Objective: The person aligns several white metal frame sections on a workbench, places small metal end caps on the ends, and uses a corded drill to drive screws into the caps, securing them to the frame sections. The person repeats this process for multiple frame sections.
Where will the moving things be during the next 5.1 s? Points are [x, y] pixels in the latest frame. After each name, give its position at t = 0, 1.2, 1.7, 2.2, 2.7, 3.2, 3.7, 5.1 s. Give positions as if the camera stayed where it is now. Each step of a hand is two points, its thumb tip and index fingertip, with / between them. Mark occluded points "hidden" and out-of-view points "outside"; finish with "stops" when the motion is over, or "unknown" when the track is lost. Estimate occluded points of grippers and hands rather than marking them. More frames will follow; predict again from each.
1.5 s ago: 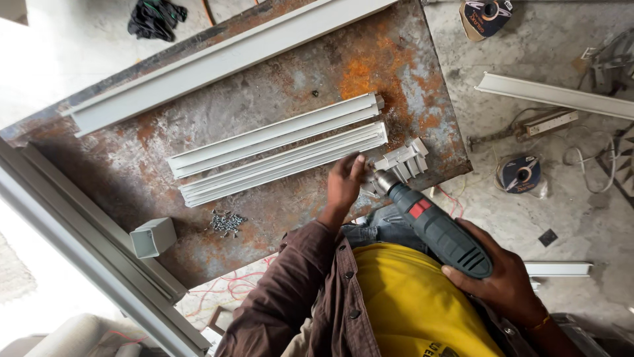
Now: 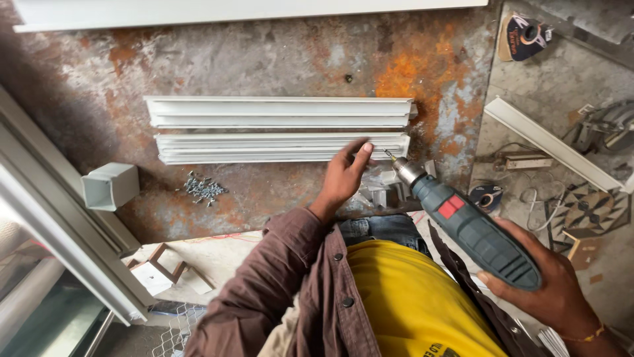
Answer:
corded electric drill: [468, 228] [429, 231] [428, 248] [448, 263] [451, 253] [477, 210] [473, 203] [455, 209]
white ribbed metal frame section: [282, 148] [282, 148] [282, 148] [282, 148] [282, 148] [289, 156] [291, 157] [285, 156]
small metal screw: hidden hidden [303, 177] [366, 187] [375, 181] [417, 154] [415, 153] hidden
left hand: [370, 152]/[368, 142] [183, 176]/[182, 174] [295, 179]/[301, 176] [356, 182]/[365, 182] [373, 181]/[382, 181] [377, 169]/[384, 137] [378, 166]/[387, 137] [372, 160]/[385, 140]
right hand: [478, 275]/[499, 220] [450, 271]/[453, 218] [450, 294]/[456, 239] [463, 309]/[473, 255] [465, 304]/[478, 251] [482, 250]/[502, 203] [479, 243]/[499, 192] [475, 260]/[473, 202]

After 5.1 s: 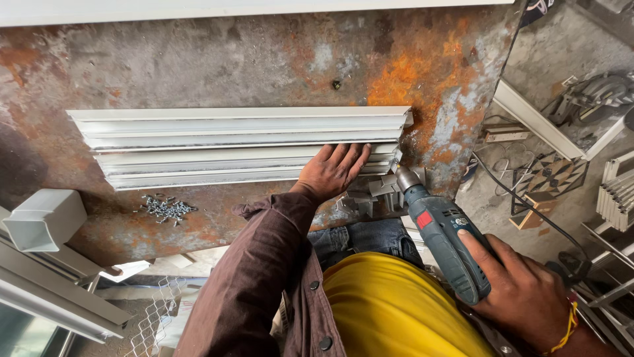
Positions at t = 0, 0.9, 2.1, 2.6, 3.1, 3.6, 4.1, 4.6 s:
corded electric drill: [444, 236] [449, 234] [471, 230] [489, 237] [444, 240] [442, 272] [434, 281] [461, 240]
white ribbed metal frame section: [248, 166] [248, 169] [245, 164] [247, 152] stops
left hand: [352, 166]/[367, 144] [351, 167]/[365, 146] [351, 163]/[364, 141] [316, 188]/[304, 170] [156, 221]/[144, 218] [261, 207]/[258, 196] [339, 212]/[344, 214] [382, 178]/[381, 185]
right hand: [461, 292]/[464, 233] [464, 284]/[463, 223] [486, 243]/[448, 218] [461, 270]/[476, 211] [460, 279]/[478, 233] [446, 308]/[455, 260] [442, 312]/[443, 261] [469, 269]/[462, 227]

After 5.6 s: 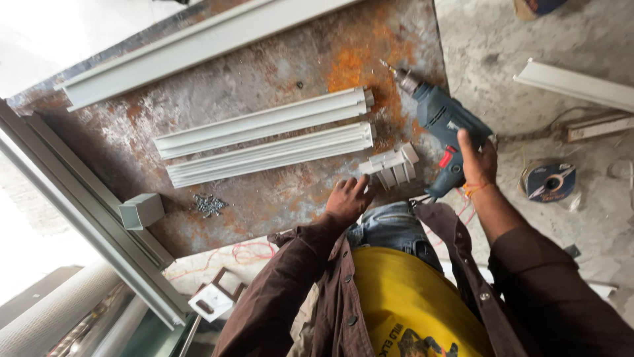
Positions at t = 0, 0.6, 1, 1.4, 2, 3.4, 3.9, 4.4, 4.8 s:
corded electric drill: [446, 119] [432, 126] stops
white metal channel frame section: [263, 123] [263, 123] [263, 123] [250, 124] [252, 124] [233, 135] stops
small metal end cap: hidden [379, 173] [378, 119] [374, 97] [370, 100] [343, 110] stops
left hand: [367, 197]/[374, 186] [381, 181]/[375, 161] [357, 132]/[352, 95] [325, 119]/[328, 84] [326, 114]/[331, 87] [208, 285]/[105, 247] [192, 303]/[110, 264] [186, 266]/[138, 224] [152, 218]/[116, 176]
right hand: [461, 132]/[463, 128] [429, 165]/[439, 149] [379, 131]/[385, 124] [373, 105]/[384, 96] [371, 107]/[377, 101] outside [617, 341]/outside [500, 304]/[572, 194] [565, 330]/outside

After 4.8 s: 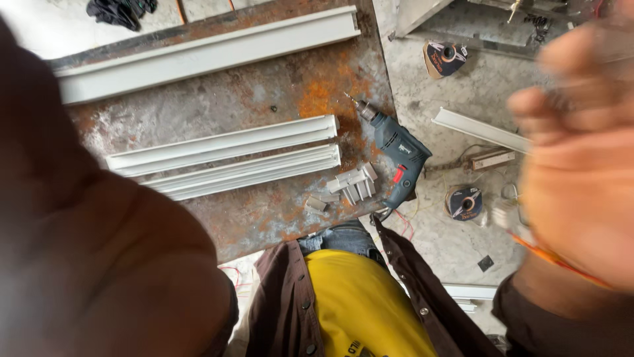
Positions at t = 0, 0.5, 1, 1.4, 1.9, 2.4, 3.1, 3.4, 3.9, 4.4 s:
corded electric drill: [399, 145] [398, 154] [395, 148] [396, 146] [444, 183] [367, 174] [345, 153] [342, 149] [329, 129] [332, 131]
white metal channel frame section: [224, 146] [224, 146] [227, 142] [228, 138] [224, 136] [214, 140] stops
left hand: [205, 186]/[189, 136] [312, 152]/[327, 122] [317, 141]/[339, 132] [313, 151]/[339, 130] [322, 151]/[336, 129] [320, 154]/[331, 135] [322, 148]/[335, 133] [323, 149]/[337, 134] [332, 138]/[341, 130] [333, 139]/[341, 133]
right hand: [546, 251]/[569, 147] [408, 179]/[413, 185] [407, 162]/[405, 162] [414, 162]/[405, 163] [484, 227]/[447, 198] [380, 222]/[395, 182] [353, 198]/[374, 160] [352, 194]/[374, 159] [346, 179]/[355, 134] [345, 190]/[350, 134]

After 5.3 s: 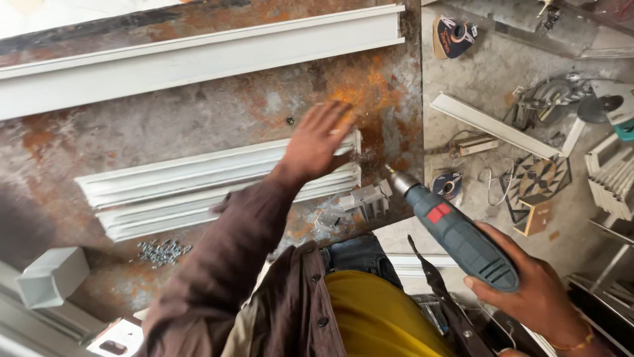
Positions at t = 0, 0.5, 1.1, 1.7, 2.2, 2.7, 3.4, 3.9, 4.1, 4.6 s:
corded electric drill: [458, 234] [446, 235] [434, 272] [418, 300] [421, 297] [441, 270] [428, 223] [416, 197] [415, 192] [417, 184]
white metal channel frame section: [220, 168] [220, 168] [220, 168] [220, 168] [220, 168] [220, 168] [234, 173] [225, 172] [224, 172] [217, 165]
small metal screw: hidden hidden hidden [334, 227] [341, 230] [380, 180] [369, 161] hidden hidden hidden
left hand: [354, 151]/[356, 113] [174, 260]/[151, 267] [157, 244]/[157, 242] [328, 222]/[335, 223] [333, 223]/[344, 225] [338, 175]/[334, 145] [326, 172]/[318, 132] [329, 170]/[323, 133] [329, 169]/[323, 133] [318, 159]/[324, 136]
right hand: [469, 282]/[481, 223] [458, 274]/[460, 229] [434, 305]/[442, 256] [438, 350]/[437, 289] [441, 345]/[442, 290] [447, 317]/[462, 267] [438, 266]/[449, 216] [427, 238]/[438, 186] [426, 234]/[436, 181] [437, 220]/[423, 160]

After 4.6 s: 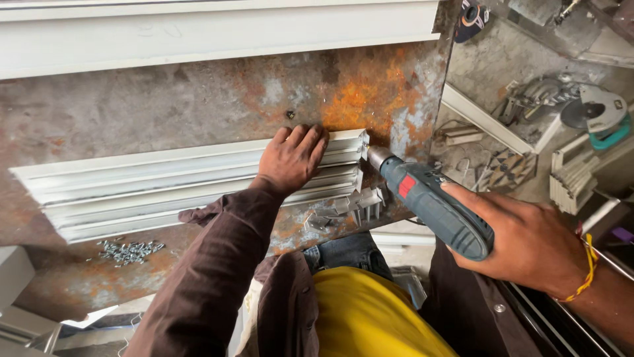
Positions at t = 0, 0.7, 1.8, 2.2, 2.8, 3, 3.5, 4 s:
corded electric drill: [434, 206] [425, 189] [402, 161] [396, 159] [389, 156] [392, 153] [392, 150] [399, 151]
white metal channel frame section: [195, 169] [182, 153] [248, 202] [92, 287] [207, 164] [194, 166] [235, 189] [235, 189]
white ribbed metal frame section: [203, 203] [203, 203] [203, 203] [203, 203] [203, 203] [203, 203] [203, 203] [270, 143]
small metal end cap: [364, 145] [364, 145] [395, 183] [291, 201] [23, 248] [2, 257] [67, 271] [67, 271]
left hand: [315, 155]/[324, 129] [312, 152]/[320, 128] [248, 190]/[244, 158] [43, 290]/outside [150, 132]/[154, 152] [135, 133]/[145, 156] [252, 224]/[228, 184] [274, 220]/[233, 206]
right hand: [453, 248]/[445, 180] [443, 224]/[412, 171] [411, 185]/[419, 168] [411, 189]/[413, 169] [411, 186]/[413, 168] [415, 185]/[415, 168] [414, 183]/[415, 162] [411, 189]/[421, 165]

